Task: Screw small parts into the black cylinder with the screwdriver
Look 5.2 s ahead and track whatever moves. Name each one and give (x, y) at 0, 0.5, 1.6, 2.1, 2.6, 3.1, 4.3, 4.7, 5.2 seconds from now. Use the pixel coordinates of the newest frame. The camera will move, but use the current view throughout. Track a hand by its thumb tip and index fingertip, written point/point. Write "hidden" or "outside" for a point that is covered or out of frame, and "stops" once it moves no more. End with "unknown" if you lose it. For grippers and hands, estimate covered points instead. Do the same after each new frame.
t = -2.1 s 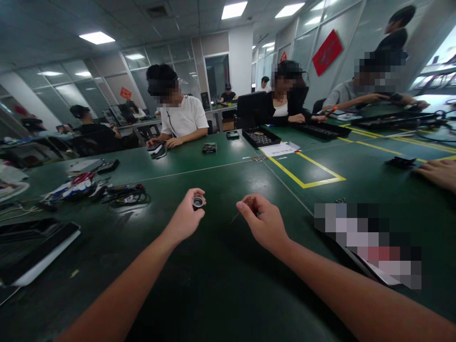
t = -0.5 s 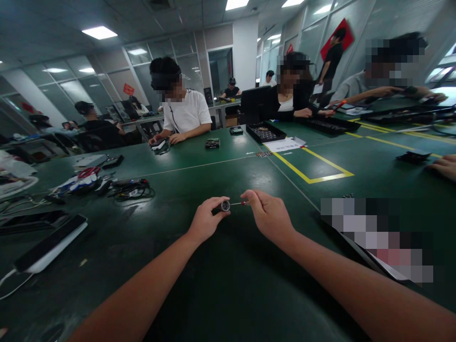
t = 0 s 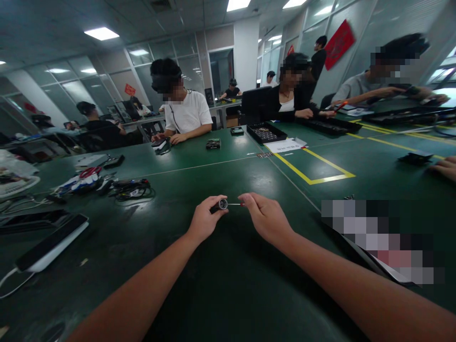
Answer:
small red-handled screwdriver: (241, 203) (239, 204) (241, 205) (242, 206) (246, 197) (248, 197) (246, 200) (248, 196) (249, 197)
right hand: (244, 196)/(238, 203) (241, 200)/(238, 202) (242, 198)/(239, 196) (245, 199)/(241, 200) (253, 188)/(249, 193) (256, 186)/(253, 192) (251, 191)/(246, 198) (257, 186)/(253, 193) (254, 187)/(251, 193)

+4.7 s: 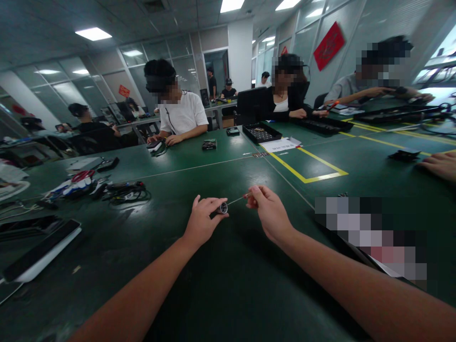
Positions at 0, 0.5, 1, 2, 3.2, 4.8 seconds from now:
right hand: (252, 186)/(249, 193) (249, 188)/(247, 194) (250, 190)/(246, 196) (246, 194)/(244, 199) stops

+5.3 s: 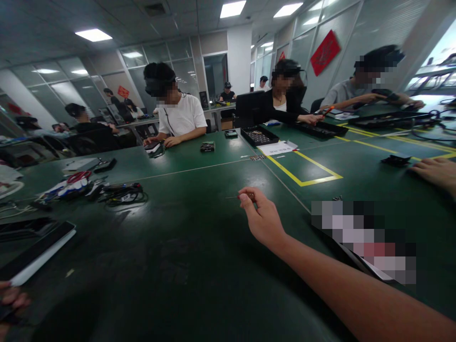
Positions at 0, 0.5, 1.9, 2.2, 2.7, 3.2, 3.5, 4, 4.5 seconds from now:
black cylinder with silver rim: hidden (75, 244) (218, 210) stops
small red-handled screwdriver: (239, 196) (240, 192) (241, 199) (242, 198) (239, 203) (241, 204) (240, 207) (240, 206) (245, 199)
right hand: (242, 195)/(238, 196) (241, 196)/(239, 192) (242, 195)/(241, 196) (245, 190)/(244, 194) (243, 196)/(238, 204) (246, 197)/(238, 200) (245, 196)/(237, 199) (245, 196)/(238, 199) (253, 187)/(249, 194)

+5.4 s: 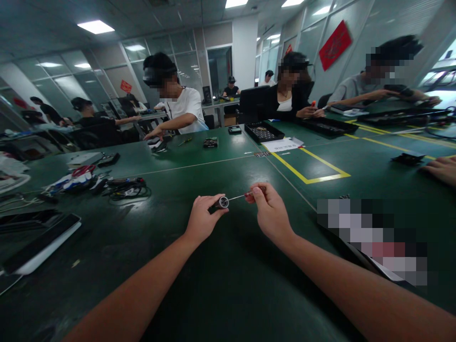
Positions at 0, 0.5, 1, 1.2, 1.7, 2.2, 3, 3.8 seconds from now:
small red-handled screwdriver: (247, 195) (244, 196) (242, 200) (243, 201) (243, 202) (249, 197) (252, 185) (248, 188)
left hand: (225, 209)/(226, 196) (224, 208)/(224, 195) (224, 209)/(225, 196) (224, 210)/(226, 196) (225, 210)/(226, 198) (222, 207)/(225, 195) (222, 205)/(221, 191) (250, 221)/(247, 212)
right hand: (254, 186)/(250, 189) (250, 191)/(246, 193) (246, 193)/(240, 199) (248, 192)/(241, 198) (249, 192)/(242, 197) (258, 184)/(253, 193) (254, 185)/(254, 182) (253, 190)/(249, 185)

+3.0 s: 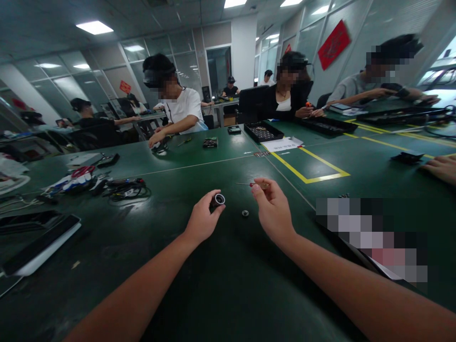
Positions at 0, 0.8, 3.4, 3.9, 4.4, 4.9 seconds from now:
black cylinder with silver rim: (217, 201) hidden hidden hidden hidden (203, 205)
small red-handled screwdriver: (252, 185) (248, 188) (242, 194) stops
left hand: (222, 205)/(221, 191) (250, 221)/(247, 212) unknown
right hand: (254, 185)/(253, 181) (252, 190)/(248, 185) (246, 192)/(243, 189) stops

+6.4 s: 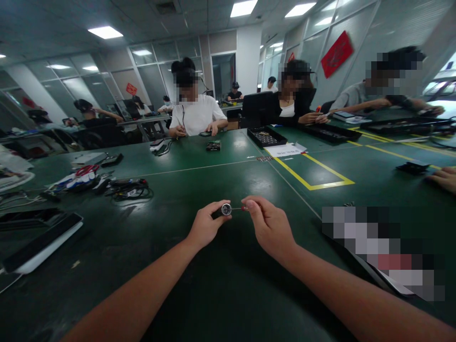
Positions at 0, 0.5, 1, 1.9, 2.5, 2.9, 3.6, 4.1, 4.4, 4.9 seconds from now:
small red-handled screwdriver: (244, 208) (244, 209) (244, 209) (248, 201) (246, 204) (243, 206) (244, 208) (251, 203) (251, 201) (242, 205)
right hand: (249, 202)/(241, 205) (250, 201)/(242, 203) (250, 204)/(244, 201) (256, 191)/(252, 195) (253, 193)/(246, 202) (250, 202)/(241, 201) (248, 202)/(241, 201) (261, 189)/(254, 197) (259, 190)/(253, 196) (245, 202)/(241, 203)

